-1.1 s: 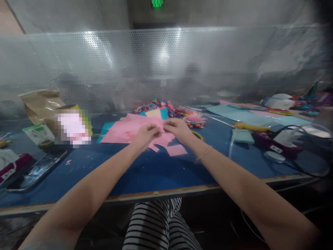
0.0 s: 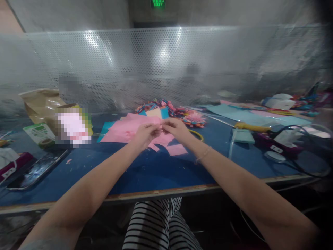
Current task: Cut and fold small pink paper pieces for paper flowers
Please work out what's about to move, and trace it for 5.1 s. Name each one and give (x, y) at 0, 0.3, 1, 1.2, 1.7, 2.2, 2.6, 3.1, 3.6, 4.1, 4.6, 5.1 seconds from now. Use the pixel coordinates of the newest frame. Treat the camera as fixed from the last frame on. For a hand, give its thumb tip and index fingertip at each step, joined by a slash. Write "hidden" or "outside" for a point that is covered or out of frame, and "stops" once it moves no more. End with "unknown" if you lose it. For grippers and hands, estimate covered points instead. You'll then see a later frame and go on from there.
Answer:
left hand: (160, 125)/(160, 127) (160, 126)/(159, 128) (160, 126)/(159, 128) (159, 126)/(159, 127) (159, 126)/(159, 127) (158, 128)/(157, 130) (163, 131)/(160, 135) (158, 129)/(159, 130) (162, 127)/(160, 130) stops

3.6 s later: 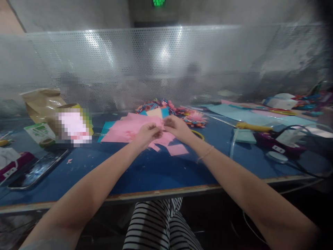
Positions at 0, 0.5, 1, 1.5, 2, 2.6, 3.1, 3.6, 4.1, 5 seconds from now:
small folded pink paper piece: (162, 127) (163, 127) (163, 128) (163, 127) (162, 127) (161, 126) (160, 127) (159, 128) (157, 131) (161, 132)
left hand: (163, 127)/(161, 130) (163, 128)/(161, 130) (164, 129)/(160, 131) (164, 128)/(163, 131) (162, 127)/(161, 129) (160, 126)/(160, 127) (159, 125)/(159, 127) (160, 128)/(158, 129) (157, 134)/(155, 133) (164, 139)/(162, 138)
right hand: (164, 128)/(163, 122) (163, 126)/(163, 128) (164, 128)/(164, 129) (163, 128)/(163, 128) (164, 127)/(161, 127) (166, 128)/(160, 126) (166, 130)/(158, 128) (168, 132)/(159, 131) (165, 140)/(157, 135) (162, 131)/(170, 137)

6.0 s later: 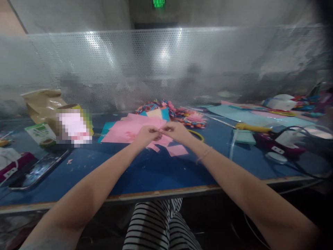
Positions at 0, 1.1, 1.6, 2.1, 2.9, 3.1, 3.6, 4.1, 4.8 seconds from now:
small folded pink paper piece: (160, 131) (163, 130) (161, 130) (161, 131) (161, 132) (161, 131) (139, 129) (130, 135) (130, 135)
large pink paper sheet: (164, 140) (164, 140) (164, 140) (164, 140) (164, 140) (164, 140) (164, 140) (155, 132) (159, 130)
left hand: (161, 134)/(161, 134) (160, 129)/(160, 130) (162, 133)/(161, 132) (162, 132)/(162, 133) (163, 134)/(161, 136) (164, 133)/(162, 138) (140, 130)/(136, 134) (128, 131)/(128, 132) (158, 145)/(162, 138)
right hand: (162, 132)/(160, 132) (163, 131)/(161, 130) (161, 130)/(161, 131) (162, 130)/(161, 132) (162, 131)/(166, 137) (162, 131)/(165, 137) (165, 136)/(163, 134) (164, 138)/(165, 131) (171, 127)/(172, 130)

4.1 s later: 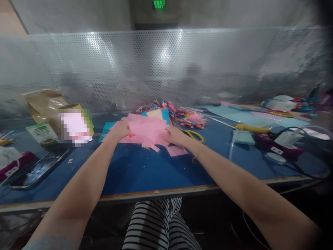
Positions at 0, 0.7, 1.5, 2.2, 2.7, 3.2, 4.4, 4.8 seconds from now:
small pink paper square: (177, 151) (177, 151) (177, 151) (177, 151) (176, 151) (176, 151) (160, 129) (160, 128)
large pink paper sheet: (155, 132) (158, 130) (159, 130) (159, 132) (158, 139) stops
left hand: (128, 131)/(129, 132) (158, 145)/(161, 138) (156, 134)/(151, 127) (154, 140)/(155, 136) (149, 143)/(155, 139) (149, 142)/(154, 139) (158, 129)/(156, 126) (156, 127)/(152, 123)
right hand: (164, 138)/(165, 131) (171, 127)/(172, 130) (172, 123)/(169, 125) (169, 132)/(168, 128) (180, 152)/(174, 150) (180, 154)/(172, 147) (162, 132)/(165, 129) (162, 130)/(164, 128)

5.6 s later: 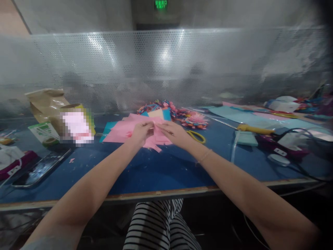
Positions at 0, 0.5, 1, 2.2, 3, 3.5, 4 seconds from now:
left hand: (155, 125)/(154, 124) (158, 124)/(158, 121) (159, 128)/(158, 125) (163, 130)/(162, 129) (160, 128)/(160, 126) stops
right hand: (162, 130)/(154, 124) (163, 131)/(155, 122) (163, 128)/(161, 121) (163, 126)/(163, 125) (165, 124)/(164, 123) (165, 124)/(165, 124) (165, 125)/(166, 128)

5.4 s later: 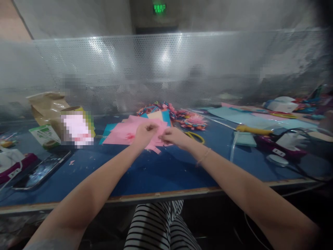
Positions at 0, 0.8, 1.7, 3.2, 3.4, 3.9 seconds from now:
small pink paper square: (161, 132) (162, 128) (155, 129) (163, 128) (158, 134) (154, 133)
left hand: (157, 129)/(159, 128) (160, 130)/(160, 128) (150, 122)/(151, 126) (163, 132)/(160, 129) (159, 131)/(157, 130) (151, 128)/(150, 130)
right hand: (158, 137)/(163, 140) (163, 129)/(166, 133) (160, 140)/(160, 141) (171, 129)/(167, 128) (183, 136)/(184, 131) unknown

